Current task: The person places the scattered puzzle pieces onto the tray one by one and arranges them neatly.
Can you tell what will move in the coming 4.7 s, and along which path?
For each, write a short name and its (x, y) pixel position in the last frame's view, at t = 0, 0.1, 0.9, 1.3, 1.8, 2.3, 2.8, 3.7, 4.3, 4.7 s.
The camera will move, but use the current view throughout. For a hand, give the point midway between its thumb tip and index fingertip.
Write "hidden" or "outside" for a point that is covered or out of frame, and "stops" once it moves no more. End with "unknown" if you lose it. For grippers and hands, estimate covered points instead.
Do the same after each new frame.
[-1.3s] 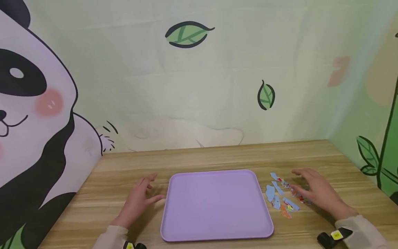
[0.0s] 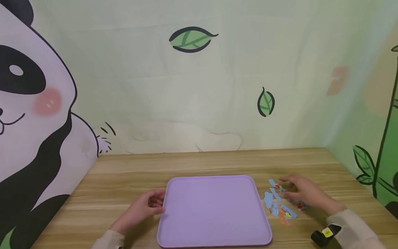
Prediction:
narrow blue and red puzzle piece: (277, 187) (277, 187) (277, 186) (278, 185) (277, 185) (277, 186) (275, 179) (236, 180) (217, 188) (206, 191)
right hand: (272, 182) (271, 181) (269, 184) (269, 184) (269, 183) (269, 183) (267, 178) (233, 178) (215, 186) (204, 189)

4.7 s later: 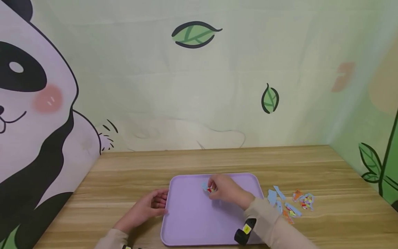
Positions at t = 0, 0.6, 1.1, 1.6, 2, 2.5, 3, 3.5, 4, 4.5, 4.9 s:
narrow blue and red puzzle piece: (210, 189) (197, 193) (193, 194) stops
right hand: (207, 187) (196, 191) (193, 191) (193, 192) (194, 190) (196, 183) (208, 177) (222, 175) (235, 177) (251, 179) (262, 182)

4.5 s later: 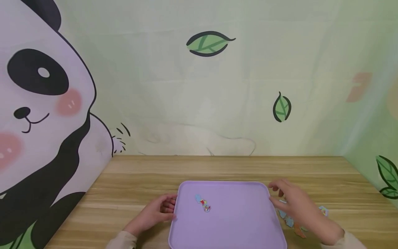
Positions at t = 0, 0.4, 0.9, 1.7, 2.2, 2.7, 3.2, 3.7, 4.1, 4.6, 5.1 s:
wide multicolored puzzle piece: (323, 212) (323, 212) (323, 212) (323, 212) (319, 212) (320, 212) (321, 211) (320, 211) (321, 212) (321, 209) (316, 206)
right hand: (261, 188) (273, 190) (284, 193) (296, 198) (304, 201) (307, 203) (308, 205) (308, 205) (309, 206) (309, 203) (305, 201)

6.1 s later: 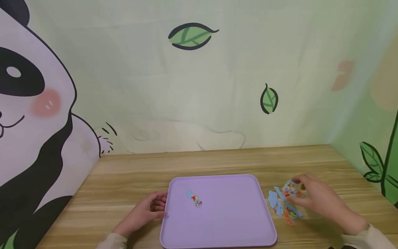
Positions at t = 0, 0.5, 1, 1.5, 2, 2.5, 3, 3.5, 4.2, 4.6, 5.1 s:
wide multicolored puzzle piece: (290, 189) (278, 184) (265, 184) (253, 186) (242, 190) (233, 193) (225, 195) (217, 197) (212, 197) stops
right hand: (279, 186) (269, 181) (257, 180) (246, 182) (237, 185) (229, 187) (221, 190) (214, 190) (209, 191) stops

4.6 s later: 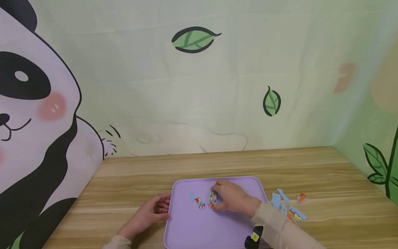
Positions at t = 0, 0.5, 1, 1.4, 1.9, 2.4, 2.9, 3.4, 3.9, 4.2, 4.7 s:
right hand: (210, 193) (210, 194) (209, 191) (210, 186) (214, 182) (221, 180) (228, 179) (236, 181) (246, 183) (253, 186) (263, 192)

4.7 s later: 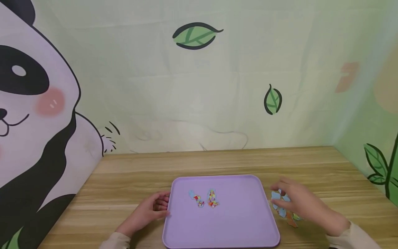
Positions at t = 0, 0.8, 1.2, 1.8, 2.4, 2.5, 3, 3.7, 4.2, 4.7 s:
blue puzzle piece with yellow patch: (296, 216) (296, 216) (296, 216) (296, 212) (296, 211) (296, 211) (297, 211) (298, 209) (297, 207) (296, 204)
right hand: (263, 191) (276, 200) (280, 202) (282, 207) (282, 205) (282, 205) (282, 204) (283, 203) (282, 202) (281, 199)

